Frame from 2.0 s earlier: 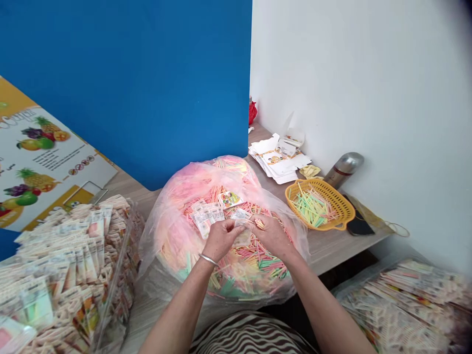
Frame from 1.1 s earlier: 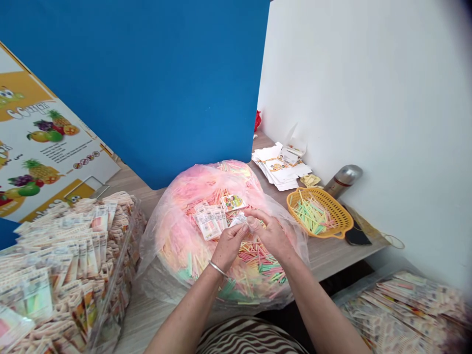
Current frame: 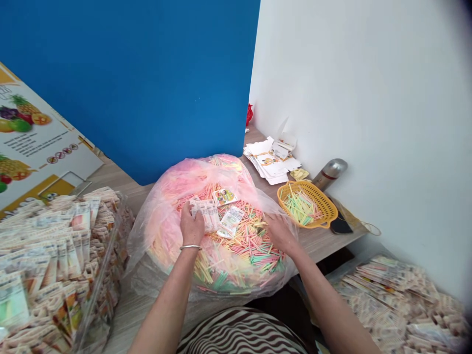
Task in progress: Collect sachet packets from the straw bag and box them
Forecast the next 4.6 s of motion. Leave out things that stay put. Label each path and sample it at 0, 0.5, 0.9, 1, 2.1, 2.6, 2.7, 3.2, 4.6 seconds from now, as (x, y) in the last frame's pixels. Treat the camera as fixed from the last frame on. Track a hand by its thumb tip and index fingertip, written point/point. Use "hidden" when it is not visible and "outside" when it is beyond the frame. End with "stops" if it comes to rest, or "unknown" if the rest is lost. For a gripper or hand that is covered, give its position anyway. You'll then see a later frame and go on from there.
clear printed sachet: (231, 221) (231, 221) (231, 221) (231, 221) (235, 214) (240, 224) (241, 224) (246, 227) (235, 217)
small bunch of candy straws: hidden (258, 220) (259, 226) (261, 223) (269, 221) (259, 216) (258, 217) (262, 210) hidden
left hand: (198, 212)/(190, 200) (244, 215)/(249, 210) (239, 213)/(253, 217) (247, 217)/(254, 220) (233, 218)/(229, 217) (240, 217)/(238, 223) (242, 219)/(236, 227) (251, 225)/(240, 228) (235, 220)/(236, 220)
right hand: (268, 225)/(261, 222) (248, 217)/(250, 226) (250, 217)/(242, 221) (251, 216)/(241, 215) (259, 215)/(254, 213) (249, 213)/(247, 218) (248, 215)/(249, 223) (266, 194)/(246, 200) (256, 216)/(255, 225)

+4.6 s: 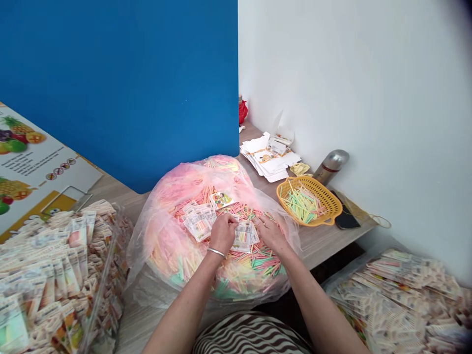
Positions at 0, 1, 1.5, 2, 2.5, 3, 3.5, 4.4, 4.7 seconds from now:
clear printed sachet: (233, 220) (195, 214) (202, 217) hidden hidden hidden hidden hidden hidden
small bunch of candy straws: hidden hidden hidden (256, 220) (257, 227) (273, 222) (257, 232) (250, 227) hidden
left hand: (234, 224)/(235, 224) (192, 222)/(185, 212) (209, 222)/(205, 212) (228, 216)/(242, 214) (235, 219)/(251, 220) (242, 229)/(240, 227) (243, 235)/(236, 242) (244, 234)/(243, 247) (242, 232)/(247, 240)
right hand: (254, 218)/(254, 228) (266, 234)/(258, 230) (265, 220)/(259, 220) (245, 219)/(245, 230) (248, 220)/(243, 223) (262, 216)/(260, 219) (245, 229)/(249, 237) (241, 215)/(232, 226) (245, 216)/(234, 215)

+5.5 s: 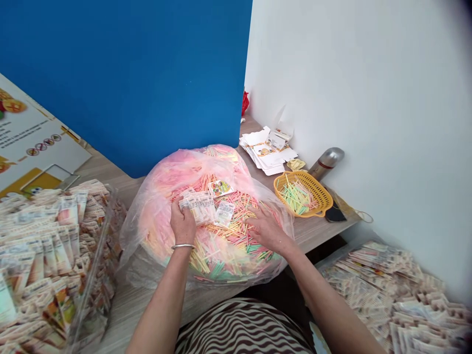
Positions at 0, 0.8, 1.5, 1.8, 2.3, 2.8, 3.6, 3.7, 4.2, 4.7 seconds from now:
small bunch of candy straws: hidden hidden (236, 217) (255, 208) (255, 219) (251, 207) (259, 210) (258, 211) (255, 216) (262, 211)
left hand: (185, 208)/(183, 197) (190, 208)/(185, 196) (236, 215)/(236, 209) (230, 210)/(226, 206) (230, 201)/(246, 207) (250, 215)/(250, 212) (231, 202)/(233, 200) (237, 202)/(240, 202) (253, 213)/(254, 213) (255, 176)/(252, 166)
right hand: (253, 231)/(244, 225) (241, 219)/(235, 214) (246, 218)/(242, 219) (249, 208)/(250, 215) (242, 207)/(238, 214) (248, 199)/(246, 207) (248, 205)/(242, 207) (246, 208)/(239, 206) (241, 220)/(237, 220) (253, 211)/(248, 213)

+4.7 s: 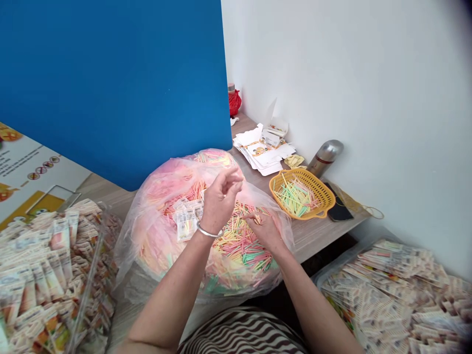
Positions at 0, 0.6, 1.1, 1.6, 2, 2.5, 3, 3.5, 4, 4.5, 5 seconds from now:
clear printed sachet: hidden (221, 224) (225, 217) (224, 220) (225, 234) (222, 230) hidden hidden hidden hidden hidden
clear printed sachet: hidden hidden hidden hidden hidden hidden (212, 221) (165, 224) (156, 231) (161, 231) (161, 231)
small bunch of candy straws: (256, 217) (245, 214) (243, 216) (242, 218) (234, 217) hidden hidden hidden hidden hidden hidden
small bunch of candy straws: hidden hidden hidden hidden hidden hidden hidden hidden hidden (231, 224) (237, 216)
left hand: (240, 185)/(237, 174) (219, 217)/(216, 215) (225, 220)/(226, 210) (226, 230)/(216, 239) (231, 235)/(220, 239) (221, 225)/(230, 227) unknown
right hand: (247, 219)/(243, 221) (242, 218)/(239, 224) (232, 216)/(231, 217) (232, 218)/(235, 229) (235, 200)/(219, 202) (219, 223)/(218, 210) (239, 213)/(241, 218) (239, 234)/(233, 225) (223, 236)/(219, 232) (229, 228)/(227, 232) (227, 216)/(232, 227)

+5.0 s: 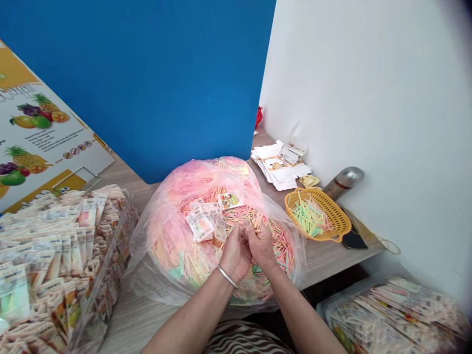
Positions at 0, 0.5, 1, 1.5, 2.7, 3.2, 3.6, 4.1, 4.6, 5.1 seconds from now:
clear printed sachet: (217, 222) (217, 222) (217, 222) (219, 213) outside outside outside (179, 222) hidden hidden
small bunch of candy straws: (257, 223) (260, 231) (248, 214) hidden (274, 244) (245, 254) hidden hidden hidden hidden
left hand: (239, 220)/(253, 227) (238, 223)/(249, 225) (229, 225)/(229, 222) (224, 218)/(224, 219) (238, 260)/(226, 265) (242, 264)/(234, 267) (226, 249)/(234, 254) (190, 219)/(191, 219) (202, 210)/(202, 211) (193, 205)/(192, 204)
right hand: (247, 221)/(250, 233) (253, 224)/(243, 223) (244, 211)/(243, 218) unknown

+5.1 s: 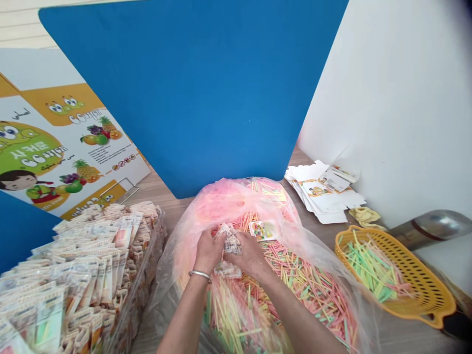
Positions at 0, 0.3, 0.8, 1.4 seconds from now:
stack of filled sachets: (229, 252) (231, 252) (228, 257) (234, 273)
left hand: (226, 233)/(224, 229) (230, 232)/(230, 225) (214, 241)/(214, 237) (238, 288)/(218, 247)
right hand: (226, 256)/(231, 239) (228, 255)/(234, 229) (231, 260)/(235, 248) (240, 275)/(235, 256)

